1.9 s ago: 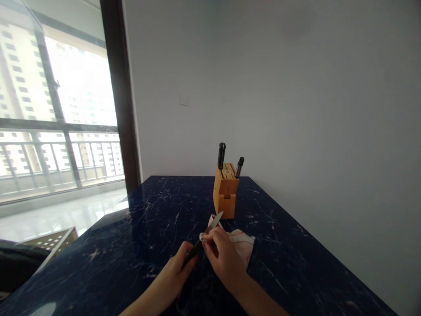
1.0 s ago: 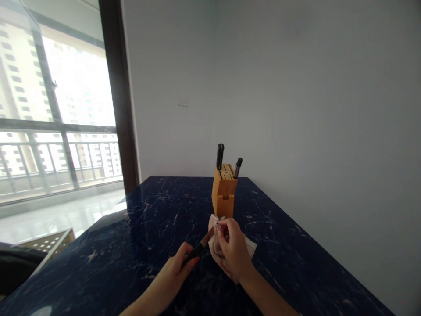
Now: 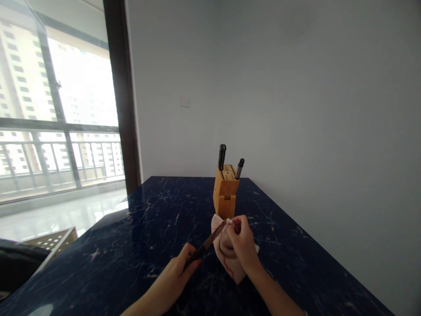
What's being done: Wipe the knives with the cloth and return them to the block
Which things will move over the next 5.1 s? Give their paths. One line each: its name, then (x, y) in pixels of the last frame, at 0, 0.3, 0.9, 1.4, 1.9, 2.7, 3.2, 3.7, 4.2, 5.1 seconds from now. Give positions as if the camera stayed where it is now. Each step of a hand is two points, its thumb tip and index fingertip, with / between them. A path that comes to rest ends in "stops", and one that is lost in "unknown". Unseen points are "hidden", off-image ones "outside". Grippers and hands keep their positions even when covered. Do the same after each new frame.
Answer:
pink and white cloth: (228, 248) (227, 250) (230, 249) (231, 248) (239, 245) stops
right hand: (231, 222)/(233, 224) (225, 230)/(225, 229) (233, 223)/(235, 224) (220, 237)/(217, 233) (211, 247)/(205, 244) (210, 245)/(203, 243) (210, 244)/(205, 241) (210, 243)/(205, 242) (210, 245)/(204, 244) (212, 248)/(206, 245)

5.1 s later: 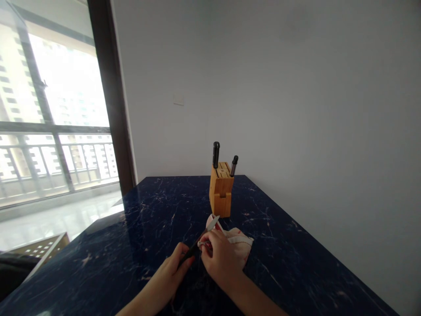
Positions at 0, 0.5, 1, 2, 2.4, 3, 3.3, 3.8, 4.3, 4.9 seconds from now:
black-handled kitchen knife: (199, 241) (197, 240) (197, 239) (199, 241) (199, 240) (201, 242) (202, 244) (197, 240) (179, 233) (173, 235)
pink and white cloth: (236, 243) (236, 243) (235, 243) (236, 243) (236, 243) (236, 243) (225, 248) (236, 243) stops
left hand: (192, 258)/(192, 260) (192, 256)/(191, 259) (193, 255)/(191, 257) (192, 256)/(192, 260) (193, 257)/(192, 262) (194, 257)/(193, 263) (193, 259)/(193, 264) (191, 249)/(189, 257) (182, 240)/(187, 237) (180, 236)/(185, 231)
right hand: (208, 247)/(201, 244) (207, 245)/(201, 244) (208, 241)/(202, 239) (206, 246)/(202, 245) (207, 245)/(204, 244) (210, 236)/(208, 238) (224, 219)/(225, 224) (208, 241)/(205, 242) (202, 245)/(199, 244) (198, 253)/(198, 249)

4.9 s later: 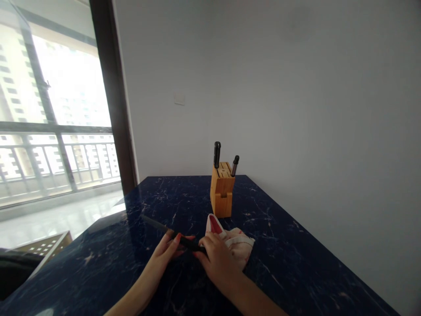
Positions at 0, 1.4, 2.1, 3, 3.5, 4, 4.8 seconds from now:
black-handled kitchen knife: (174, 234) (181, 238) (186, 242) (187, 243) (185, 244) (186, 246) (187, 248)
left hand: (180, 236)/(185, 231) (182, 239)/(186, 240) (188, 243)/(191, 251) (189, 245)/(194, 255) (188, 244)/(190, 264) (189, 246)/(189, 263) (192, 250)/(191, 268)
right hand: (199, 253)/(198, 249) (209, 244)/(199, 238) (209, 242)/(202, 241) (205, 241)/(202, 242) (207, 238)/(207, 241) (203, 238)/(204, 243) (203, 242)/(202, 246)

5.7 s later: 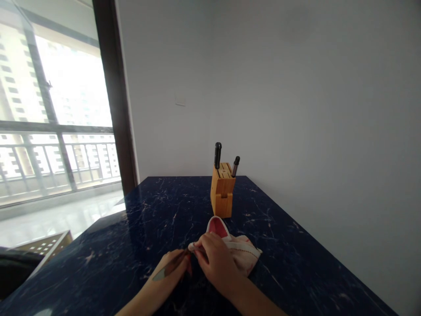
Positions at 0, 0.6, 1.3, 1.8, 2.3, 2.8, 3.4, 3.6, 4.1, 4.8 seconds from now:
black-handled kitchen knife: (186, 252) (186, 248) (183, 245) stops
left hand: (191, 255)/(192, 267) (189, 249)/(190, 267) (182, 247)/(181, 268) (179, 245)/(179, 266) (181, 246)/(179, 267) (180, 248)/(177, 268) (177, 246)/(175, 266) (181, 250)/(178, 270) (180, 249)/(176, 267) (182, 246)/(181, 268)
right hand: (200, 249)/(197, 250) (201, 247)/(199, 248) (205, 239)/(205, 243) (208, 235)/(209, 239) (205, 236)/(206, 241) (203, 238)/(204, 242) (216, 226)/(216, 228) (218, 224)/(218, 227) (217, 228)/(215, 227) (214, 229)/(214, 233)

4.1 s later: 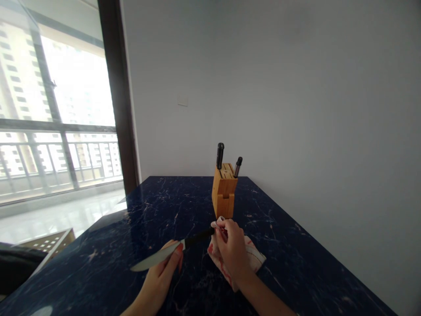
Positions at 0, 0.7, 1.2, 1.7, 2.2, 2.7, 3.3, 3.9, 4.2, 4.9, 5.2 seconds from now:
black-handled kitchen knife: (182, 245) (183, 244) (185, 245) (187, 247) (184, 245) (180, 241) (182, 241) (188, 235) (186, 238) (182, 238) (170, 232)
left hand: (182, 248)/(178, 267) (184, 246)/(183, 267) (187, 248)/(188, 266) (191, 250)/(193, 262) (184, 248)/(182, 264) (180, 241)/(174, 265) (181, 240)/(176, 265) (193, 244)/(191, 232) (186, 238)/(189, 237) (178, 234)/(180, 240) (168, 230)/(168, 234)
right hand: (219, 228)/(217, 227) (216, 229)/(216, 233) (206, 240)/(206, 242) (202, 248)/(198, 248) (213, 232)/(213, 234) (217, 228)/(217, 233) (202, 247)/(199, 235) (204, 242)/(202, 240) (204, 241)/(203, 241) (209, 249)/(216, 229) (211, 247)/(218, 231)

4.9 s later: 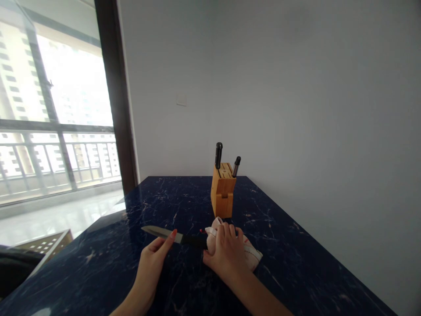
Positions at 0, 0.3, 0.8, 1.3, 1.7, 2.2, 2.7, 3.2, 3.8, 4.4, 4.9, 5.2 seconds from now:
black-handled kitchen knife: (180, 238) (168, 232) (170, 229) (179, 236) (174, 234) (173, 232) (185, 238) (187, 240) (188, 245) stops
left hand: (177, 234)/(178, 240) (166, 230)/(166, 235) (168, 229)/(168, 230) (176, 235)/(178, 236) (172, 231)/(173, 232) (172, 231)/(171, 232) (185, 240)/(184, 242) (186, 238)/(187, 242) (190, 245)/(191, 248) (190, 248)/(192, 250) stops
right hand: (208, 249)/(215, 229) (210, 247)/(217, 231) (214, 243)/(214, 240) (208, 248)/(204, 242) (213, 240)/(215, 233) (211, 247)/(211, 244) (209, 241)/(208, 243) (210, 239)/(209, 235) (209, 241)/(205, 236) (205, 243)/(201, 240) stops

